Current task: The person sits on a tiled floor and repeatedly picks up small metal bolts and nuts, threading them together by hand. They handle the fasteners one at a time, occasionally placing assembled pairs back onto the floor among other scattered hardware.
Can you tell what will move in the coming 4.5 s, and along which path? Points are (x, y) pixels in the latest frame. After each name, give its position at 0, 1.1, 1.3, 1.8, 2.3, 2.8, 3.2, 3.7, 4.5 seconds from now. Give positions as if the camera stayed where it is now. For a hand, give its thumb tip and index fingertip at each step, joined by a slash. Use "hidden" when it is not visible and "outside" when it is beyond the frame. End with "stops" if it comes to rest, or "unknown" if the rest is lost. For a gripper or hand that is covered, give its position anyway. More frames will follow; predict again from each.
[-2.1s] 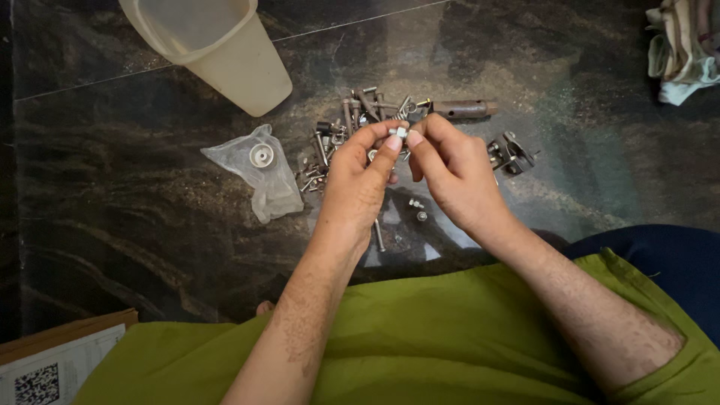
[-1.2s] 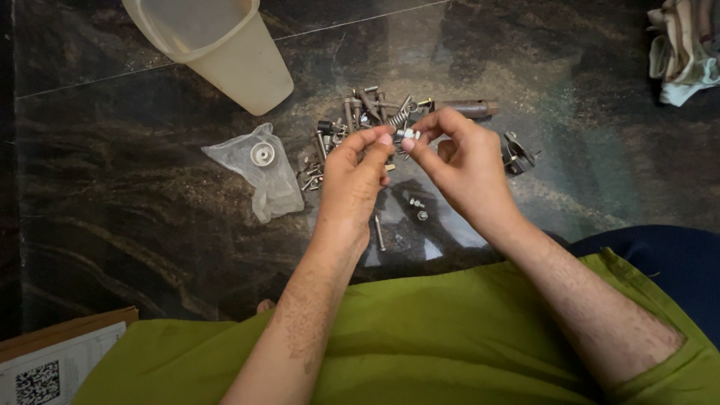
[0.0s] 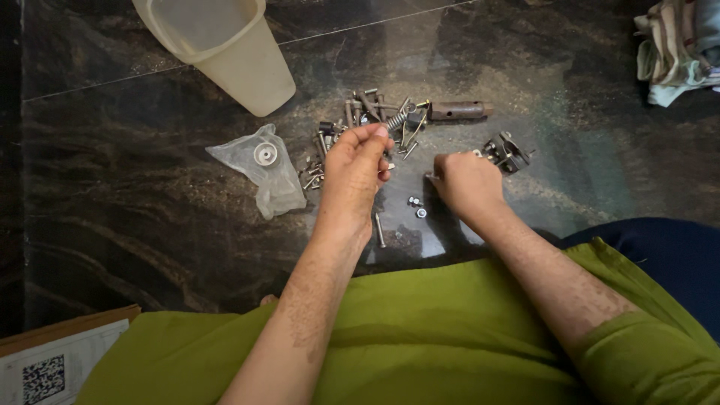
left hand: (382, 133)/(386, 132) (374, 141)/(376, 125) (372, 136)/(378, 124) (374, 129)/(377, 121) (368, 118)/(384, 126) (353, 114)/(374, 130) (371, 124)/(379, 122) (362, 126)/(377, 121) (359, 135)/(368, 129)
right hand: (436, 180)/(443, 175) (425, 149)/(416, 134) (422, 144)/(415, 131) (418, 149)/(418, 130) (420, 157)/(419, 158) (425, 218)/(426, 204) (426, 203)/(429, 197) (427, 188)/(429, 183) (438, 131)/(426, 122)

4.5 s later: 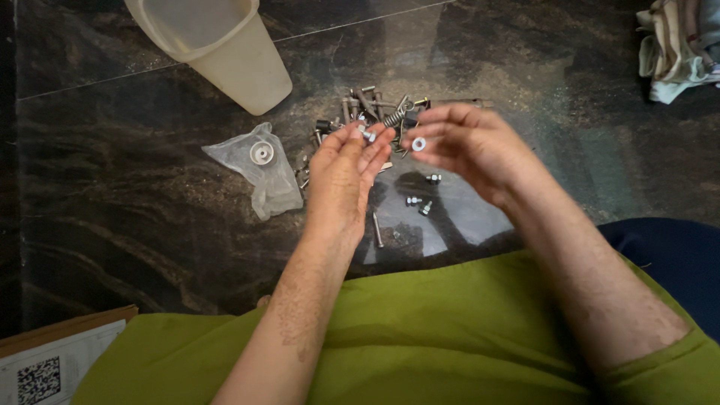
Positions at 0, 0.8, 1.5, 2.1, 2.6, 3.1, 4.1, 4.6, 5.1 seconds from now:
silver bolt with nut: (367, 134) (369, 134) (395, 141) (399, 134) (398, 129) stops
silver hex nut: (419, 144) (431, 129) (433, 141) (430, 137) (433, 135) (434, 133) (436, 129) stops
left hand: (355, 132)/(364, 126) (360, 119)/(360, 123) (385, 127)/(389, 134) (387, 129)/(392, 130) (388, 129)/(398, 120) (392, 129)/(402, 119) (390, 131)/(392, 123) (393, 135)/(391, 121) (395, 136)/(391, 118)
right hand: (435, 127)/(423, 119) (443, 114)/(432, 110) (406, 159)/(410, 139) (397, 154)/(408, 139) (401, 145)/(404, 138) (409, 123)/(402, 144) (407, 135)/(400, 121) (410, 137)/(408, 124) (411, 133)/(410, 129)

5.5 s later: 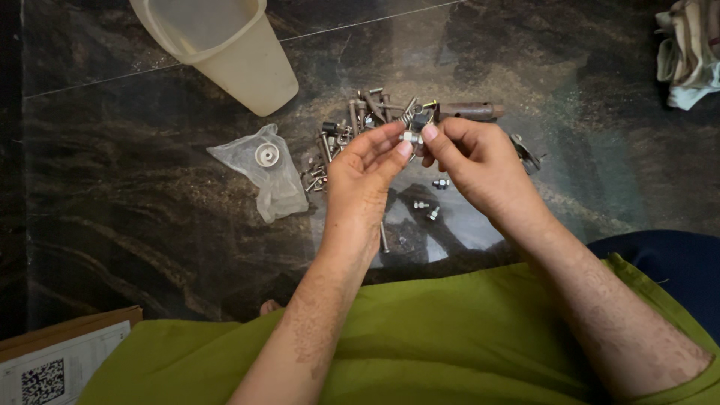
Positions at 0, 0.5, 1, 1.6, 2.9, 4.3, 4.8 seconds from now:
right hand: (428, 130)/(426, 162) (416, 154)/(419, 130) (415, 154)/(421, 141) (422, 133)/(426, 160) (418, 143)/(423, 147) (420, 146)/(425, 137) (422, 138)/(425, 152)

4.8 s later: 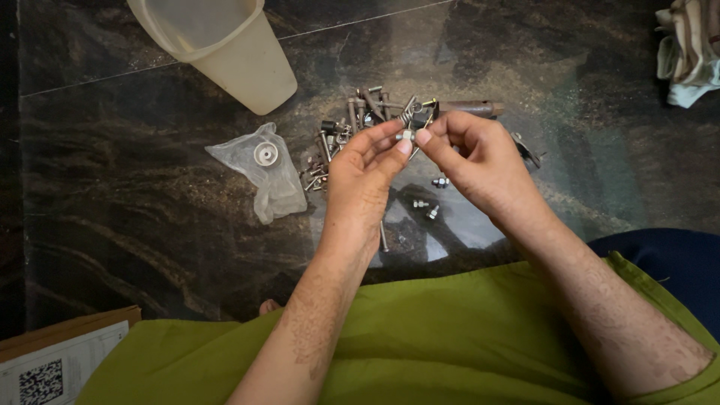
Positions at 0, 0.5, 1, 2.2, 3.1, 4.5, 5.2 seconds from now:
left hand: (407, 144)/(402, 124) (410, 144)/(407, 124) (400, 139)/(396, 123) (414, 147)/(412, 130) (401, 141)/(385, 122) (411, 146)/(409, 128) (403, 139)/(401, 126)
right hand: (421, 137)/(423, 151) (427, 126)/(424, 159) (410, 152)/(416, 135) (426, 126)/(431, 164) (418, 143)/(418, 126) (426, 129)/(422, 153) (413, 151)/(418, 136)

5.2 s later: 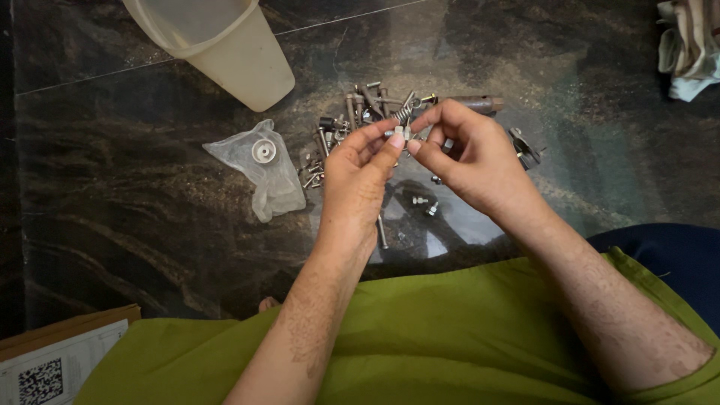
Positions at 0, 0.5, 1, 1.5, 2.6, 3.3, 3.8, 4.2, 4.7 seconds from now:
right hand: (410, 149)/(415, 134) (410, 143)/(418, 142) (415, 141)/(420, 148) (418, 137)/(425, 156) (412, 136)/(422, 148) (419, 128)/(420, 154) (417, 132)/(418, 160) (415, 131)/(420, 165) (417, 133)/(412, 160)

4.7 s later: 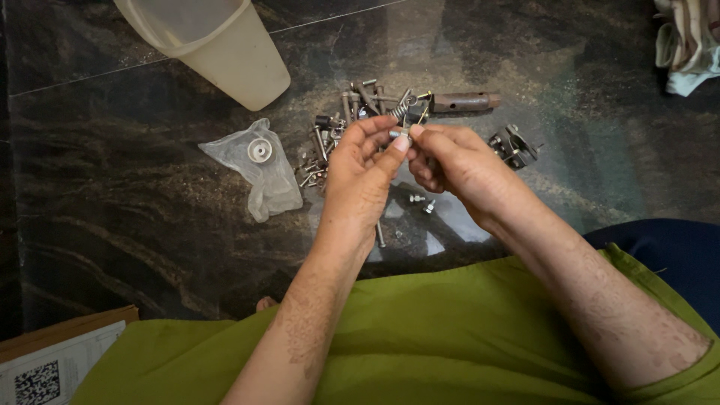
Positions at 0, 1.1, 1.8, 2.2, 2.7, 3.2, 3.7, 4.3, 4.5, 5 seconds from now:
left hand: (404, 140)/(395, 122) (404, 138)/(394, 122) (399, 138)/(385, 119) (404, 138)/(384, 118) (403, 138)/(385, 121) (402, 142)/(379, 132) (406, 137)/(391, 117) (413, 137)/(411, 131) (411, 136)/(412, 131) (411, 142)/(409, 136)
right hand: (414, 131)/(409, 158) (416, 128)/(416, 156) (419, 117)/(410, 155) (412, 126)/(413, 153) (410, 130)/(406, 162) (411, 124)/(404, 160) (416, 127)/(417, 163) (416, 122)/(417, 158) (419, 118)/(425, 154) (416, 122)/(428, 155)

